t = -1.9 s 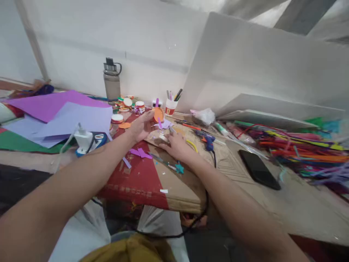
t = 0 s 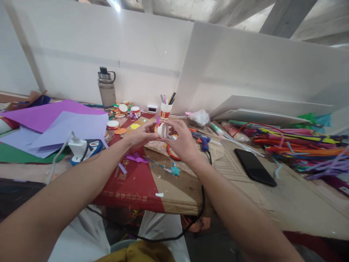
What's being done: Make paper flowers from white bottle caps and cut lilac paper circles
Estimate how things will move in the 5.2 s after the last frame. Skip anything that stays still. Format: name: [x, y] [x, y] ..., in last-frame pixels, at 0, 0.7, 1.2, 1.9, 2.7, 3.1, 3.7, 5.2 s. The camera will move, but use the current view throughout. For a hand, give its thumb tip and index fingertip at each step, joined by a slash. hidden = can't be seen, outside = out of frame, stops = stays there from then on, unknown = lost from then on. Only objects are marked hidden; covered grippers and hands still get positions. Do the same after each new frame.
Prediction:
white bottle cap: [162, 130] [160, 126] [160, 128] [161, 129] [162, 130] [160, 127] [158, 123] [156, 130]
left hand: [162, 137]/[167, 123] [153, 121]/[163, 123] [155, 126]/[161, 125] [161, 137]/[165, 120] [161, 138]/[166, 123] [156, 127]/[161, 124] [152, 122]/[160, 120] [159, 130]/[158, 128]
right hand: [161, 137]/[160, 122] [169, 127]/[165, 122] [167, 132]/[164, 125] [162, 136]/[162, 123] [161, 137]/[163, 123] [168, 128]/[170, 118] [167, 129]/[163, 123] [169, 131]/[168, 128]

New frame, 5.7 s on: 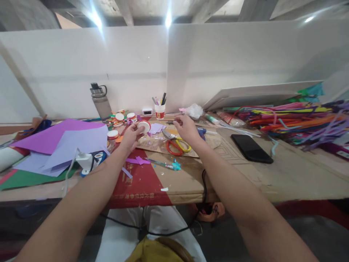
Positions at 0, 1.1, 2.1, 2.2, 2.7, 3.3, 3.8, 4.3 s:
white bottle cap: [143, 127] [142, 128] [116, 110] [124, 114] [130, 119] [135, 122] [139, 124] hidden
orange round piece with purple strip: hidden [142, 132] [118, 113] [126, 117] [132, 123] hidden hidden hidden
lilac paper strip: [127, 172] [127, 172] [127, 172] [127, 172] [120, 165] [106, 152] [109, 152] hidden
left hand: [145, 126]/[142, 123] [145, 127]/[142, 126] [111, 106]/[114, 107] [123, 110]/[123, 110] [130, 116]/[128, 116] [146, 128]/[147, 125] [141, 122]/[140, 120] [155, 133]/[157, 128]
right hand: [174, 120]/[173, 119] [170, 142]/[173, 137] [135, 166]/[135, 165] [124, 183]/[127, 173] [122, 178]/[126, 172] [122, 177]/[122, 172] [122, 175]/[119, 167] unknown

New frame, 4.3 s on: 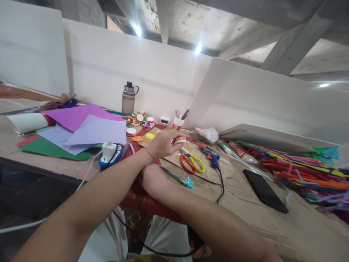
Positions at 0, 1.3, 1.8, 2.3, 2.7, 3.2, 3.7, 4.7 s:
white bottle cap: hidden [163, 124] [169, 149] [171, 151] stops
orange round piece with purple strip: hidden [162, 129] [165, 141] [167, 154] stops
lilac paper strip: hidden [194, 135] [188, 142] [191, 141] [181, 141] [196, 140] [180, 139] [178, 143]
left hand: [184, 143]/[185, 139] [163, 124]/[161, 123] [167, 144]/[166, 142] [177, 130]/[175, 141] [180, 133]/[182, 146] [179, 131]/[176, 144] [182, 134]/[182, 138] [180, 142]/[177, 136]

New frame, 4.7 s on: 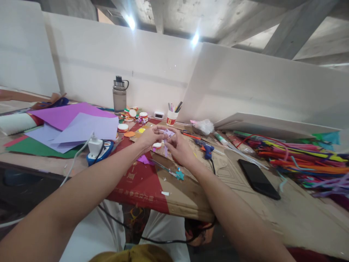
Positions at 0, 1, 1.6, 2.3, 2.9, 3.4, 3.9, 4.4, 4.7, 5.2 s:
lilac paper strip: [167, 137] [165, 133] [186, 130] [163, 130] [160, 132] [168, 137] [170, 141] [174, 139] stops
left hand: [169, 136]/[166, 129] [170, 135]/[166, 130] [161, 129]/[158, 128] [168, 127]/[171, 133] [164, 126]/[165, 130] [174, 138]/[169, 147] [173, 145]/[172, 152] [178, 144]/[176, 150] [177, 147]/[174, 152] [175, 148]/[175, 151]
right hand: [166, 142]/[165, 129] [167, 143]/[164, 146] [185, 128]/[185, 129] [167, 142]/[165, 142] [166, 141]/[166, 143] [170, 137]/[171, 139] [169, 138]/[172, 139] [173, 136]/[179, 131] [176, 132]/[176, 132] [178, 131]/[177, 132]

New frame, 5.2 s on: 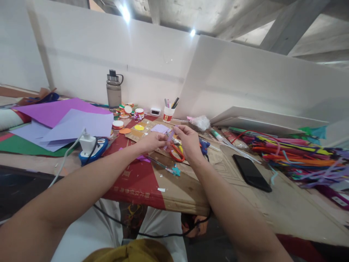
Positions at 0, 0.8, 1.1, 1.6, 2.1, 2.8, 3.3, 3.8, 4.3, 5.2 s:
lilac paper strip: [170, 137] [171, 137] [172, 135] [170, 128] [167, 123] [163, 125] [158, 127] [155, 127] [160, 120] [157, 125]
left hand: [171, 145]/[171, 148] [173, 144]/[170, 149] [171, 143]/[168, 147] [166, 133]/[163, 136] [161, 123]/[157, 125] [155, 116]/[153, 117] [152, 115]/[151, 116] [150, 115]/[148, 116] [150, 112]/[156, 119] [157, 119]/[157, 121]
right hand: [174, 127]/[173, 128] [176, 127]/[176, 127] [177, 126]/[177, 127] [180, 123]/[179, 124] [179, 123]/[177, 125] [170, 131]/[169, 134] [164, 136]/[165, 139] [162, 137]/[162, 141] [165, 134]/[165, 138] [170, 128]/[163, 139]

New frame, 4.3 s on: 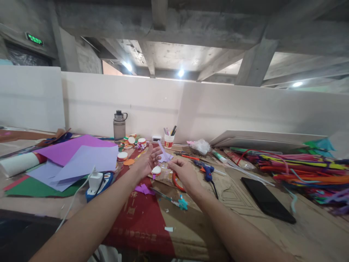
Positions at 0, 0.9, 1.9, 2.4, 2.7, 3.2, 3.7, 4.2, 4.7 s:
lilac paper strip: [162, 150] [160, 155] [161, 159] [160, 160] [163, 160] [161, 162] [159, 165] [154, 155] [154, 148]
scissors with red and yellow handles: [177, 180] [177, 180] [177, 180] [177, 180] [177, 180] [183, 177] [180, 171] [176, 162] [176, 170]
left hand: [153, 144]/[159, 149] [160, 149]/[160, 150] [159, 148]/[160, 150] [156, 149]/[158, 150] [159, 149]/[161, 151] [159, 150]/[160, 151] [160, 151]/[159, 153] [156, 146]/[155, 148] [155, 146]/[155, 148]
right hand: [168, 163]/[169, 167] [173, 157]/[167, 168] [166, 169]/[165, 173] [165, 170]/[166, 175] [167, 168]/[167, 174] [177, 161]/[177, 167] [179, 174]/[182, 169] [173, 168]/[172, 162] [171, 169]/[174, 174]

